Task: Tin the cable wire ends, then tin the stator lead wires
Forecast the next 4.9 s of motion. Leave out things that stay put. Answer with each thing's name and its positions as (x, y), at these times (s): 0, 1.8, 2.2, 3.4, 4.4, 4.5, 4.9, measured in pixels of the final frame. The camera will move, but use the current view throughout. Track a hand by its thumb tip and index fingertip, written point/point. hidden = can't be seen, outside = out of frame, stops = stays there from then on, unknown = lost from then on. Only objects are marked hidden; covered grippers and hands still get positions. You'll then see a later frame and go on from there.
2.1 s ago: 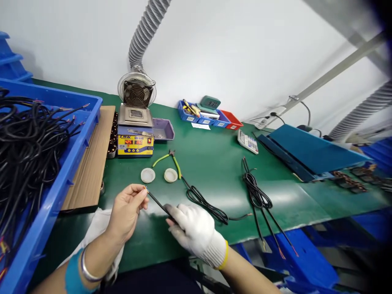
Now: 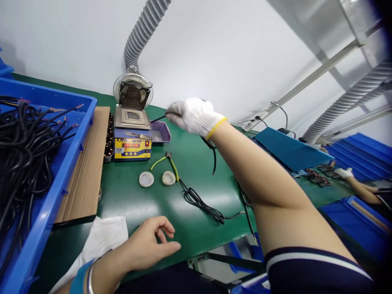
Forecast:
black coiled cable: (206, 139) (207, 160) (196, 211) (202, 217) (214, 218) stops
left hand: (179, 246)/(173, 237) (169, 216)/(165, 198) (160, 203)/(164, 205) (156, 199)/(151, 201) (163, 209)/(158, 212) (165, 211)/(161, 214) (140, 188)/(138, 189)
right hand: (168, 118)/(169, 117) (214, 117)/(206, 118) (225, 198)/(236, 192) (164, 238)/(163, 233) (190, 244)/(183, 241) (193, 244)/(185, 239) (201, 248)/(193, 246)

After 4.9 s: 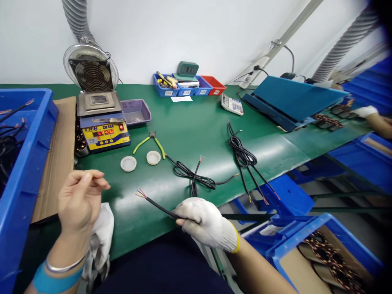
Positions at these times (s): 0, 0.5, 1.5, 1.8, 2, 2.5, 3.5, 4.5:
black coiled cable: (193, 190) (195, 191) (194, 192) (193, 191) (195, 191) (196, 192) (185, 194) (157, 169)
left hand: (97, 177)/(96, 179) (140, 197)/(139, 201) (138, 198)/(136, 208) (121, 187)/(122, 203) (95, 180)/(104, 193) (109, 180)/(105, 192) (140, 192)/(139, 194) (158, 224)/(160, 217)
right hand: (178, 219)/(173, 218) (176, 221)/(170, 220) (174, 226)/(168, 222) (174, 226)/(169, 222) (181, 224)/(175, 220) (181, 224)/(176, 221) (158, 230)/(157, 226) (150, 166)/(156, 169)

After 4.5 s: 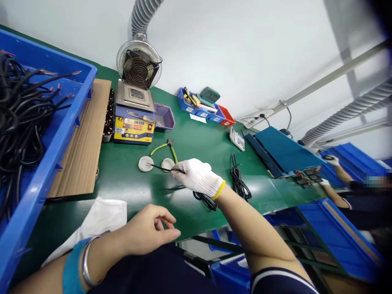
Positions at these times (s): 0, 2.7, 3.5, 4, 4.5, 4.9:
black coiled cable: (205, 199) (205, 199) (186, 209) (175, 212) (168, 219) (173, 215)
left hand: (180, 232)/(176, 225) (172, 203)/(168, 200) (174, 198)/(167, 189) (170, 192)/(164, 192) (164, 189)/(161, 193) (164, 189)/(160, 189)

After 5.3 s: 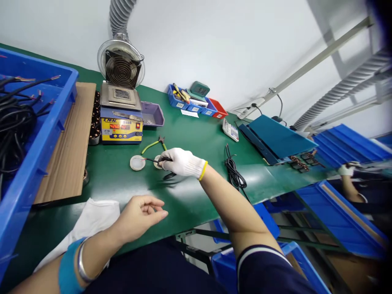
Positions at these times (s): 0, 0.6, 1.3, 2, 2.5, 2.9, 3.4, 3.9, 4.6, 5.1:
black coiled cable: (170, 169) (159, 165) (146, 120) (131, 66) (201, 139) (190, 198) (194, 201) (191, 199) (195, 200) (198, 198)
left hand: (168, 212)/(165, 206) (169, 218)/(165, 211) (167, 220)/(164, 211) (166, 214)/(162, 204) (145, 189)/(150, 171) (146, 184)/(148, 180) (147, 185)/(146, 183) (150, 184)/(145, 190) (148, 183)/(143, 183) (133, 173)/(129, 184)
right hand: (163, 165)/(160, 166) (155, 163)/(156, 163) unknown

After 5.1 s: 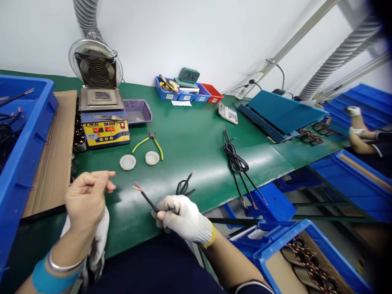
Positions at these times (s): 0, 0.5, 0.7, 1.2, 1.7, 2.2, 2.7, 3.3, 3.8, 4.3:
black coiled cable: (181, 191) (181, 192) (180, 190) (168, 189) (159, 163) (159, 161) (164, 125) (167, 164) (170, 166) (170, 168)
left hand: (112, 176)/(109, 187) (139, 191)/(135, 195) (136, 187)/(133, 194) (113, 181)/(111, 189) (154, 222)/(151, 219) (154, 222)/(151, 219) (130, 194)/(130, 191) (114, 186)/(110, 182) (114, 187)/(113, 186) (117, 190)/(115, 192)
right hand: (158, 215)/(155, 219) (158, 216)/(157, 222) (157, 212)/(156, 218) (156, 180)/(155, 184) (144, 163)/(147, 165) (143, 160)/(148, 162) (140, 125)/(146, 129) (153, 167)/(155, 169) (154, 169)/(157, 171) (154, 172)/(158, 173)

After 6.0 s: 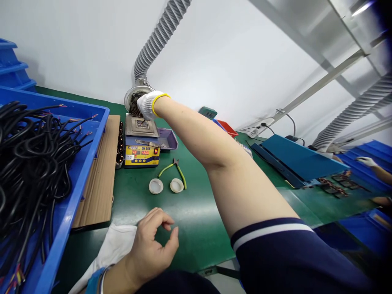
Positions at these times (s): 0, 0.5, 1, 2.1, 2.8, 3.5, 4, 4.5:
black coiled cable: hidden (172, 105) (25, 106) hidden hidden hidden hidden hidden
black coiled cable: (258, 206) (258, 206) (258, 206) (220, 200) (205, 248) (200, 250) (203, 247) (203, 245)
black coiled cable: (254, 194) (254, 194) (254, 194) (217, 198) (226, 210) stops
left hand: (172, 228)/(172, 230) (174, 231)/(174, 230) (172, 226)/(170, 226) (184, 231)/(180, 229) (167, 204)/(163, 198) (166, 202)/(160, 202) (161, 202)/(158, 203) (160, 198)/(157, 200)

